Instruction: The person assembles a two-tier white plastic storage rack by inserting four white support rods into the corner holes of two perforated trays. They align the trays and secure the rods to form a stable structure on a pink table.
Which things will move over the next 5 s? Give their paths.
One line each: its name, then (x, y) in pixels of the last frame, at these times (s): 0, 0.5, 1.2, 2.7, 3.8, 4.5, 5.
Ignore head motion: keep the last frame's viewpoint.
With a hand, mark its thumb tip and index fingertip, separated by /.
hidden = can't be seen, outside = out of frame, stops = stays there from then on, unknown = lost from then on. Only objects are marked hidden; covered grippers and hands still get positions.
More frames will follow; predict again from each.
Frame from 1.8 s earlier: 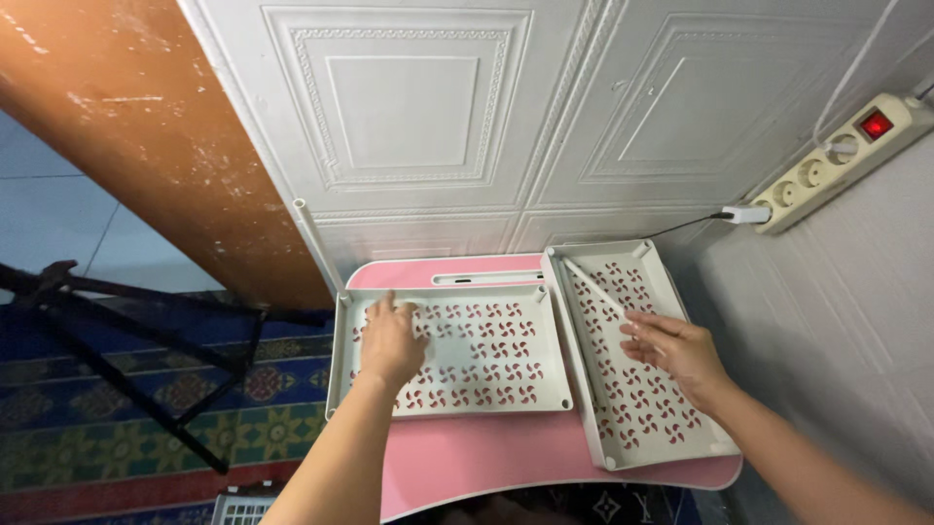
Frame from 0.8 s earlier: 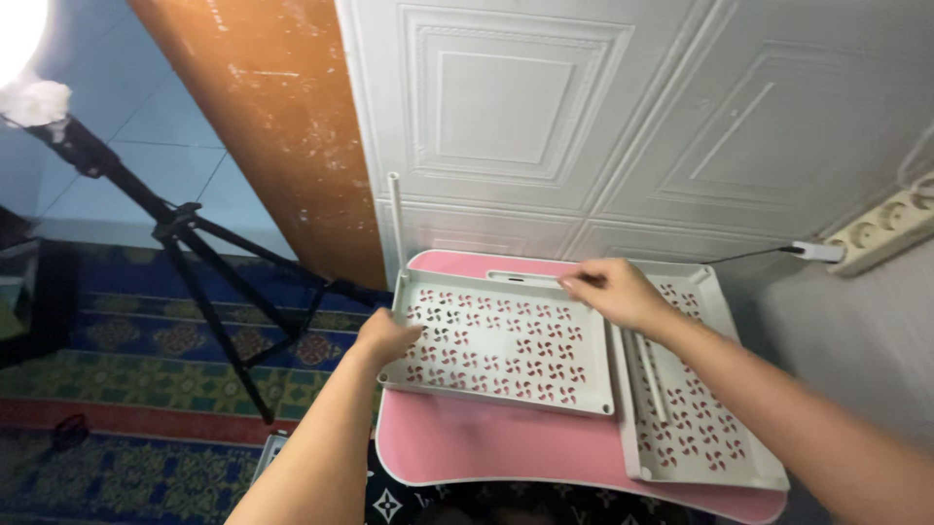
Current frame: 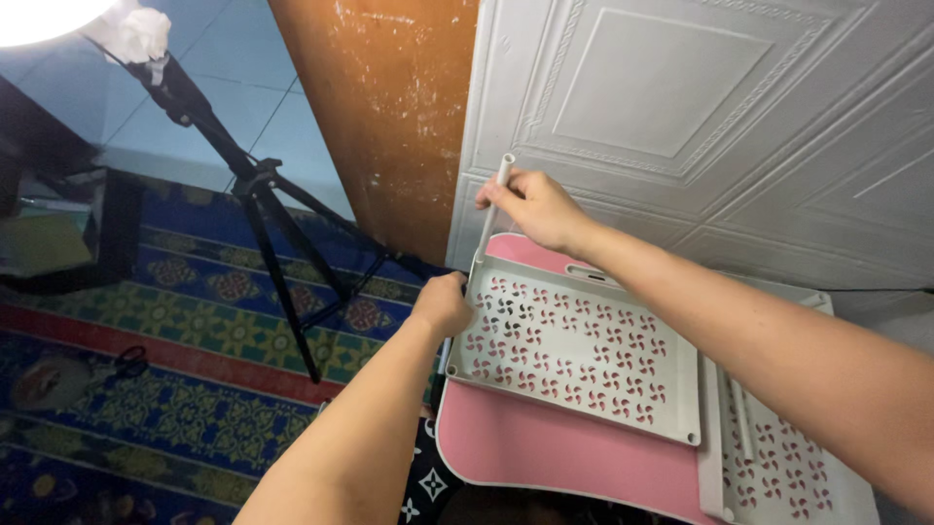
white plastic support rod: (493, 207) (498, 206) (490, 209) (485, 197) (708, 242) (805, 367) (805, 367)
left hand: (469, 308)/(466, 285) (463, 312)/(465, 306) (464, 312)/(467, 304) (463, 310)/(466, 304) (460, 303)/(461, 301) (462, 313)/(459, 302) (464, 300)/(462, 292)
right hand: (484, 189)/(478, 199) (478, 176)/(490, 217) (477, 205)/(494, 215) (467, 177)/(488, 215) (687, 258)/(667, 253) (745, 344)/(744, 344) (714, 334)/(720, 317)

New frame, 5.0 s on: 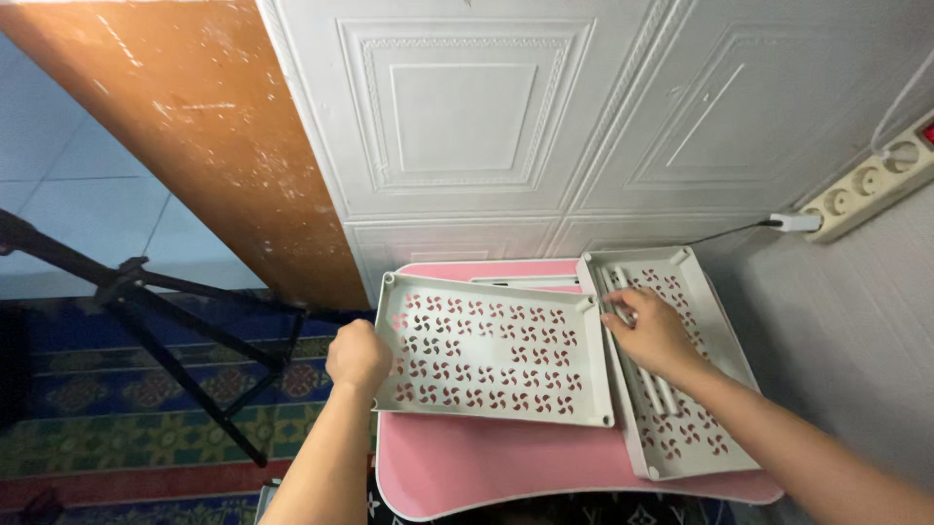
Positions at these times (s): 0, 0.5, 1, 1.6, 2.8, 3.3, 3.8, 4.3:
white perforated plastic tray: (492, 351) (526, 331) (608, 303) (601, 337) (525, 329) (481, 347) (473, 358) (500, 328)
left hand: (376, 351)/(373, 343) (367, 280)/(365, 275) (418, 246)/(404, 258) (523, 322)/(515, 303) (451, 284)/(469, 264) (446, 277)/(470, 271) (443, 288)/(437, 264) (403, 349)/(390, 323)
right hand: (604, 318)/(608, 301) (616, 278)/(620, 269) (740, 266)/(723, 289) (729, 326)/(697, 337) (597, 273)/(594, 280) (596, 268)/(608, 250) (587, 330)/(599, 328) (605, 343)/(624, 343)

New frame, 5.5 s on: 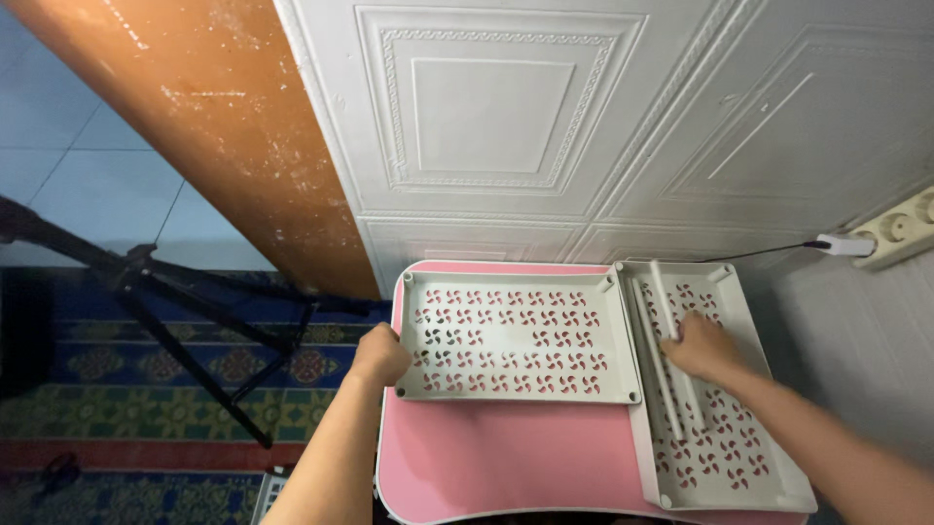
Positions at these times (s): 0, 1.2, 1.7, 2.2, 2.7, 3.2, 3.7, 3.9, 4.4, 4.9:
white plastic support rod: (677, 346) (432, 253) (423, 245) (397, 240) (385, 238) (393, 234) stops
left hand: (400, 353)/(394, 341) (394, 350)/(390, 320) (390, 347)/(391, 321) (393, 346)/(394, 321) (395, 346)/(396, 324) (392, 348)/(396, 326) (391, 344)/(394, 326) (392, 346)/(394, 325) (401, 340)/(398, 318) (393, 344)/(393, 324)
right hand: (665, 341)/(684, 336) (433, 260)/(432, 254) (420, 256)/(419, 252) (396, 257)/(397, 254) (382, 258)/(385, 254) (386, 255)/(388, 252) (393, 259)/(393, 253) (438, 255)/(438, 252) (648, 311)/(648, 311) (647, 347)/(658, 335)

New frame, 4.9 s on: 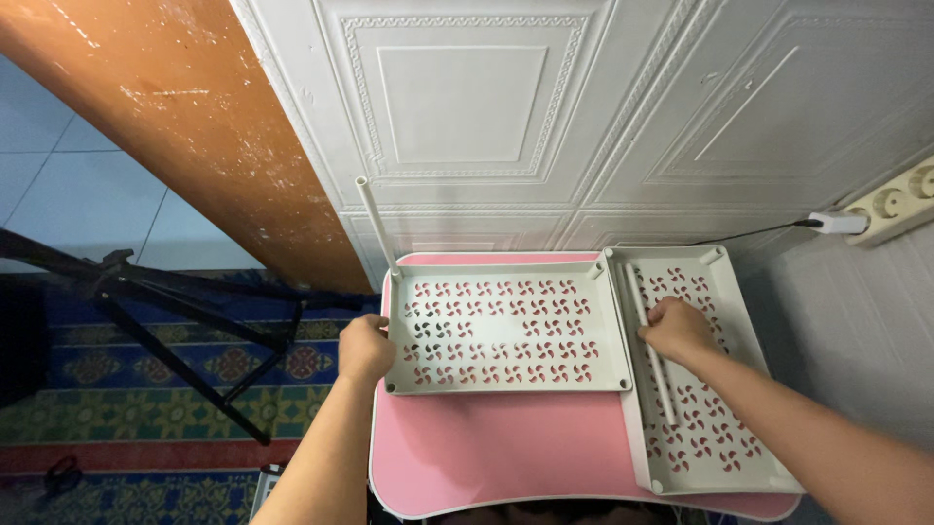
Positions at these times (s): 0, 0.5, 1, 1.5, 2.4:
white plastic support rod: (649, 344) (637, 306) (428, 327) (375, 371) (324, 416)
left hand: (385, 341)/(385, 320) (393, 355)/(375, 337) (377, 398)/(378, 369) (386, 411)/(378, 388) (384, 408)/(378, 390)
right hand: (642, 333)/(653, 321) (622, 290)/(634, 279) (444, 310)/(440, 305) (393, 356)/(391, 355) (349, 414)/(341, 402)

